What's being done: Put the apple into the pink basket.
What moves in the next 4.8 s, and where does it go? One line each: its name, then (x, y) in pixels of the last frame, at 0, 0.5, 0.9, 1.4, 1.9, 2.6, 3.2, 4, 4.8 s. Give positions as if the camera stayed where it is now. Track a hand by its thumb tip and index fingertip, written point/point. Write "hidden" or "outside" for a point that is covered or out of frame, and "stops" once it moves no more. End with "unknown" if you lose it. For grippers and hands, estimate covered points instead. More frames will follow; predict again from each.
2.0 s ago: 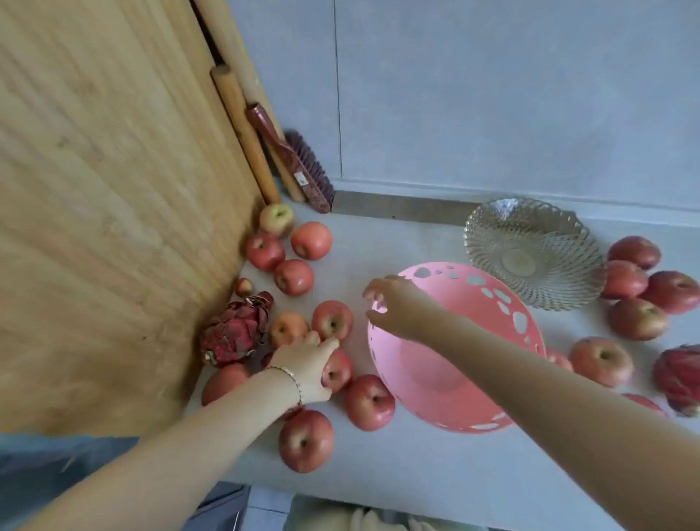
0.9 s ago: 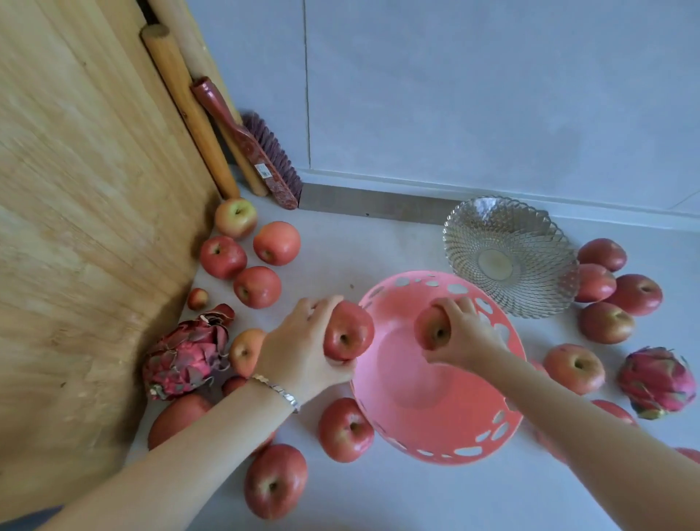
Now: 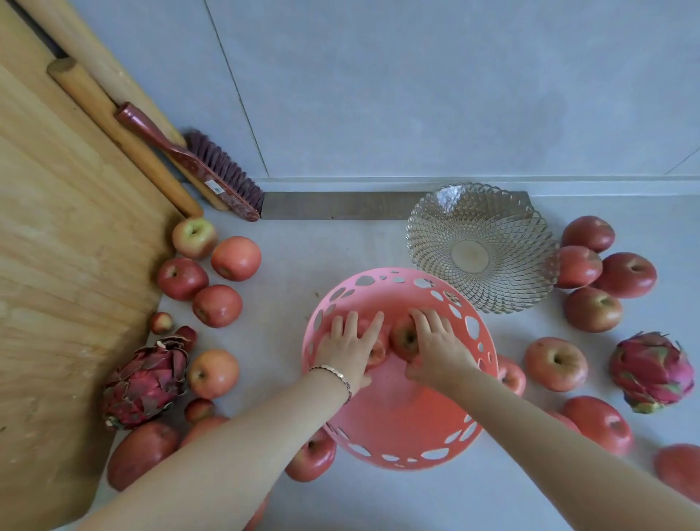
pinkish red apple: (370, 344) (357, 355) (357, 355) (357, 355) (357, 355) (364, 363) (372, 338) (373, 337) (366, 336)
glossy red apple: (310, 454) (310, 454) (297, 457) (380, 374) (413, 388) (419, 398) stops
orange-red apple: (213, 372) (213, 372) (217, 374) (233, 353) (341, 383) (429, 373) (434, 369) (364, 393) (368, 389)
left hand: (367, 372)/(379, 309) (294, 352)/(296, 328) (235, 389)/(225, 349) (242, 392)/(236, 340) (354, 410)/(347, 337) (364, 386)/(380, 359) (364, 364)/(380, 311) (362, 350)/(389, 309) (323, 349)/(333, 329)
right hand: (409, 365)/(410, 307) (322, 392)/(315, 362) (306, 477)/(276, 420) (365, 415)/(371, 342) (397, 422)/(411, 363) (409, 407)/(430, 346) (412, 401)/(429, 340) (357, 412)/(343, 372) (365, 406)/(351, 376)

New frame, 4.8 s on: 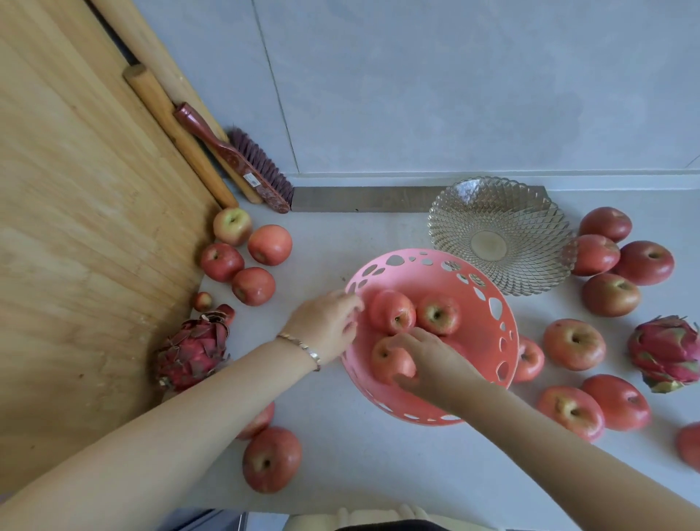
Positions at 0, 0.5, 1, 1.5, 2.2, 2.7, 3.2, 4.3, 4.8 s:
large red apple: (271, 459) (279, 461) (360, 386) (425, 358) (421, 272) stops
light red apple: (255, 418) (255, 418) (260, 411) (264, 405) (343, 328) (422, 332) (479, 321) (481, 330) (481, 330)
large dark red apple: (189, 413) (189, 413) (189, 413) (189, 413) (189, 413) (189, 413) (189, 413) (186, 415) (215, 400)
left hand: (354, 318)/(363, 303) (271, 485)/(289, 425) (375, 411)/(364, 349) (281, 426)/(273, 374) (363, 347)/(344, 307) (440, 354)/(409, 282) (416, 368)/(423, 356) (259, 379)/(251, 350) (254, 415)/(227, 379)
right hand: (393, 373)/(379, 346) (349, 393)/(342, 378) (351, 434)/(340, 347) (403, 392)/(415, 325) (399, 286)/(420, 259) (410, 380)/(397, 304) (468, 326)/(469, 303) (410, 363)/(401, 339) (355, 387)/(342, 359)

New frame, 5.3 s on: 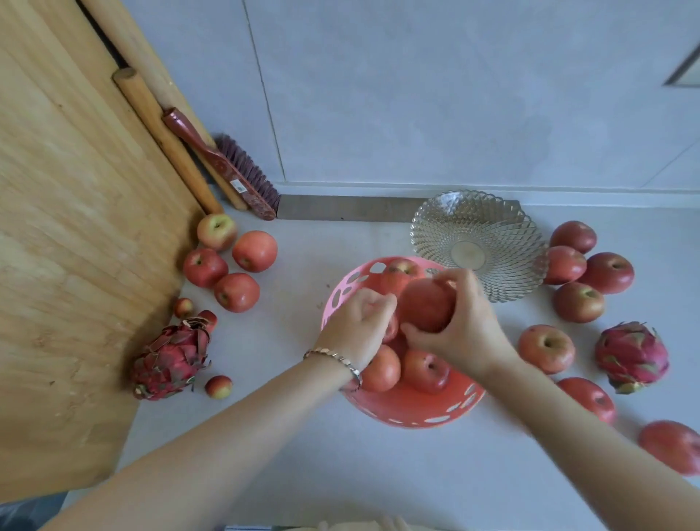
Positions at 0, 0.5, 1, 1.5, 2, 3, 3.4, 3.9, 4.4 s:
large dark red apple: (427, 304) (448, 277) (440, 281) stops
medium red apple: (236, 291) (236, 291) (236, 291) (236, 291) (236, 291) (226, 252) (244, 264) (294, 303) (336, 326)
coral red apple: (255, 251) (255, 251) (255, 251) (255, 251) (255, 251) (256, 255) (307, 231) (346, 337) (353, 340)
left hand: (399, 300)/(396, 312) (414, 307)/(418, 269) (411, 300)/(411, 263) (406, 303)/(410, 256) (355, 277)/(354, 262) (242, 266)/(224, 234) (261, 279)/(245, 243) (314, 325)/(298, 272) (354, 355)/(332, 267)
right hand: (400, 335)/(428, 282) (430, 299)/(441, 257) (423, 299)/(431, 249) (423, 318)/(435, 269) (396, 283)/(394, 261) (256, 265)/(236, 235) (286, 246)/(302, 209) (336, 370)/(343, 314) (340, 367)/(313, 289)

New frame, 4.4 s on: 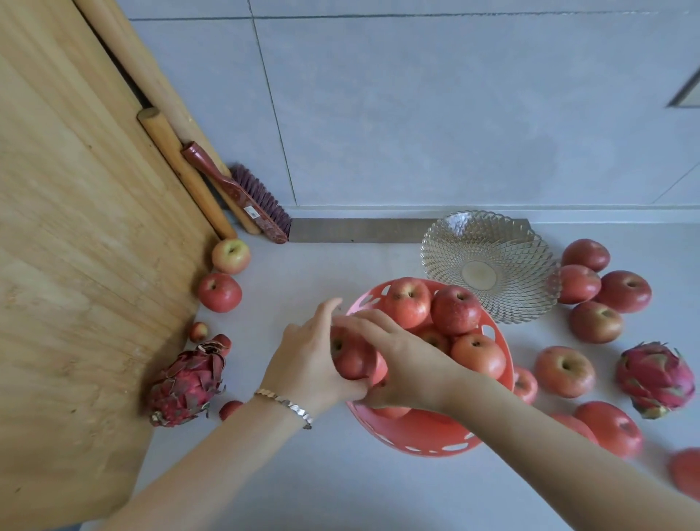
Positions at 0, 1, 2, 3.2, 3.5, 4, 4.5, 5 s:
medium red apple: (351, 351) (374, 309) (367, 319) stops
deep red apple: (219, 291) (219, 291) (219, 291) (223, 290) (282, 276) (389, 375) (402, 414) (511, 414)
yellow-green apple: (231, 256) (231, 256) (231, 256) (270, 271) (323, 281) (446, 406) (427, 422) (443, 440)
left hand: (370, 381)/(347, 293) (369, 407)/(381, 351) (320, 324)/(310, 313) (246, 302)/(223, 271) (315, 298)/(290, 261) (404, 407)/(398, 335) (412, 438)/(400, 361) (490, 434)/(466, 332)
right hand: (356, 394)/(328, 315) (358, 341)/(359, 284) (355, 309)/(349, 286) (266, 292)/(267, 252) (310, 304)/(323, 256) (433, 442)/(428, 369) (402, 467)/(418, 367) (463, 438)/(474, 357)

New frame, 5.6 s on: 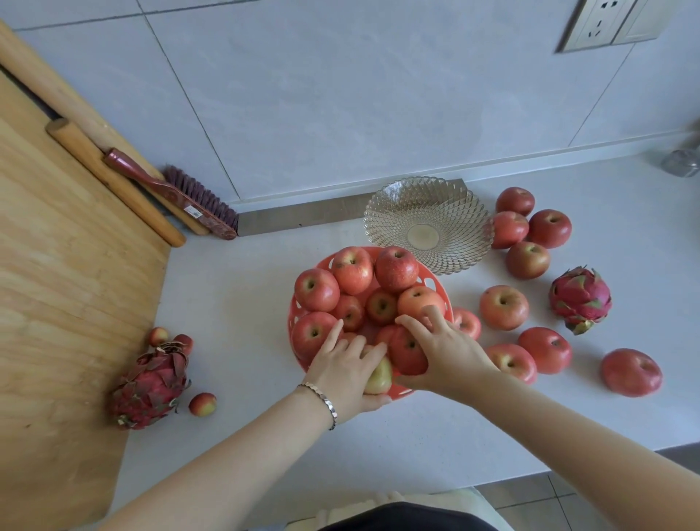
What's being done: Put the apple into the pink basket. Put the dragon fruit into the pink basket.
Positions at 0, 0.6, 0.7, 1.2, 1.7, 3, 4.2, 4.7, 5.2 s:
dark red dragon fruit: (150, 386) (150, 386) (150, 386) (150, 386) (150, 386) (150, 386) (164, 375) (330, 281) (359, 298)
small red-yellow fruit: (202, 404) (202, 404) (202, 404) (202, 404) hidden (375, 325) hidden hidden hidden
left hand: (389, 400)/(376, 351) (382, 416)/(369, 351) (381, 417)/(368, 356) (318, 350)/(318, 320) (208, 405)/(217, 391) (283, 354)/(284, 352) (202, 370)/(176, 360) (367, 325)/(309, 249) (326, 338)/(306, 303)
right hand: (390, 376)/(391, 313) (397, 389)/(395, 333) (397, 390)/(395, 332) (390, 348)/(372, 340) (338, 359)/(322, 359) (357, 324)/(354, 320) (327, 308)/(320, 299) (313, 299)/(325, 262) (345, 325)/(339, 274)

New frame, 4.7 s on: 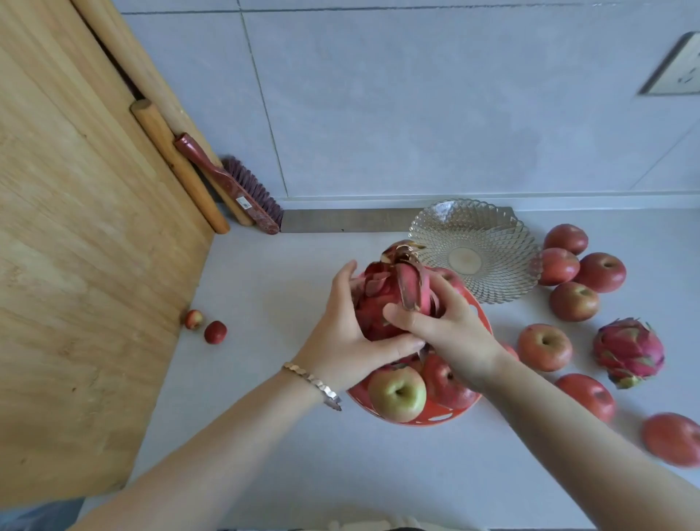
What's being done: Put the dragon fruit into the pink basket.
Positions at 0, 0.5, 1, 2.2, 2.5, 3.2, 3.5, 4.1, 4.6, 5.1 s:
dark red dragon fruit: (394, 299) (405, 316) (401, 317) (406, 325) stops
small yellow-red fruit: (194, 320) (194, 320) (194, 320) (210, 302) (267, 299) (355, 382) (359, 384) (360, 388) (366, 391) (361, 388)
small dark red fruit: (215, 332) (215, 332) (215, 332) (241, 310) (295, 325) (480, 378) (470, 386) (462, 400) (491, 366) (487, 359)
left hand: (429, 351)/(371, 262) (369, 351)/(351, 313) (323, 339)/(327, 317) (216, 308)/(213, 303) (291, 299)/(288, 293) (363, 375)/(357, 369) (365, 383)/(357, 374) (365, 401)/(365, 389) (376, 395)/(366, 365) (357, 391)/(355, 364)
right hand: (379, 315)/(387, 278) (388, 342)/(387, 289) (373, 330)/(380, 290) (231, 315)/(242, 311) (314, 268)/(327, 293) (462, 359)/(457, 363) (451, 390)/(449, 379) (442, 412)/(439, 391) (484, 379)/(482, 354) (482, 366)/(482, 346)

